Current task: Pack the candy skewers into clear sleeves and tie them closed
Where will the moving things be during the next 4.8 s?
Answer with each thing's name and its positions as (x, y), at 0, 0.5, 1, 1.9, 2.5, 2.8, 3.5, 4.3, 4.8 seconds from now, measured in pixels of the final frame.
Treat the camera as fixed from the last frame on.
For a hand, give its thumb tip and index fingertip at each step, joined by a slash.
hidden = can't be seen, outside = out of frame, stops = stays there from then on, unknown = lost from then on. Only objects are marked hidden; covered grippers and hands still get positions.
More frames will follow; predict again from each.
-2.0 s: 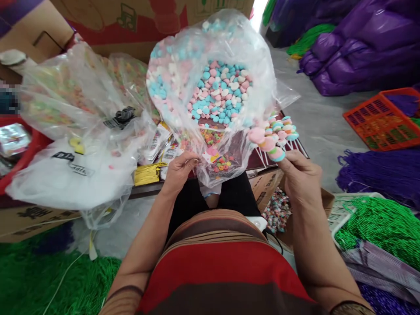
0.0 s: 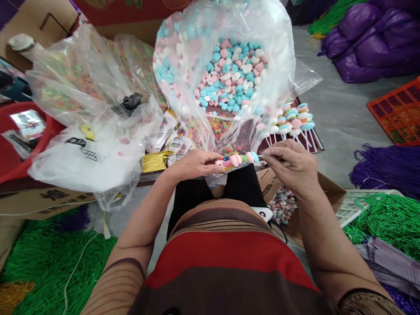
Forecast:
pastel marshmallow candy skewer: (239, 160) (234, 158) (231, 153) (209, 142) (202, 137) (199, 144) (206, 138) (215, 135) (202, 134)
clear printed candy sleeve: (222, 164) (223, 158) (216, 151) (198, 132) (187, 118) (185, 128) (202, 126) (213, 130) (200, 129)
left hand: (226, 169)/(224, 167) (225, 163)/(226, 154) (229, 147)/(235, 143) (212, 118)/(216, 122) (220, 132)/(217, 135) (184, 128)/(202, 110) (222, 141)/(227, 150) (207, 149)/(213, 144) (223, 141)/(227, 140)
right hand: (262, 155)/(259, 155) (253, 159)/(250, 157) (241, 155)/(241, 164) (229, 160)/(223, 166) (219, 168)/(218, 167) (223, 168)/(218, 171) (217, 164)/(217, 173) (224, 161)/(222, 167) (217, 166)/(217, 175)

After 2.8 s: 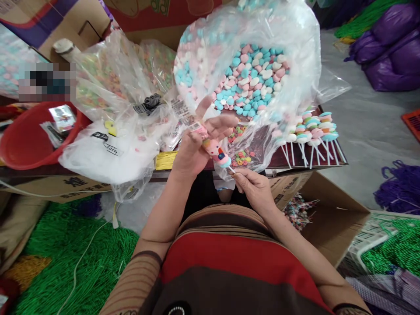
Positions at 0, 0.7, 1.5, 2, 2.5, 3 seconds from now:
pastel marshmallow candy skewer: (214, 147) (221, 141) (229, 139) (217, 138) (260, 172) (241, 160)
clear printed candy sleeve: (201, 130) (217, 129) (228, 134) (215, 133) (261, 167) (243, 156)
left hand: (204, 131)/(221, 114) (238, 146)/(240, 155) (223, 154)/(227, 148) (239, 146)/(242, 145) (258, 196)/(255, 210) (237, 178)/(230, 192)
right hand: (235, 173)/(230, 175) (230, 169)/(229, 178) (237, 166)/(233, 172) (229, 170)/(229, 179) (270, 173)/(243, 151) (237, 156)/(232, 148)

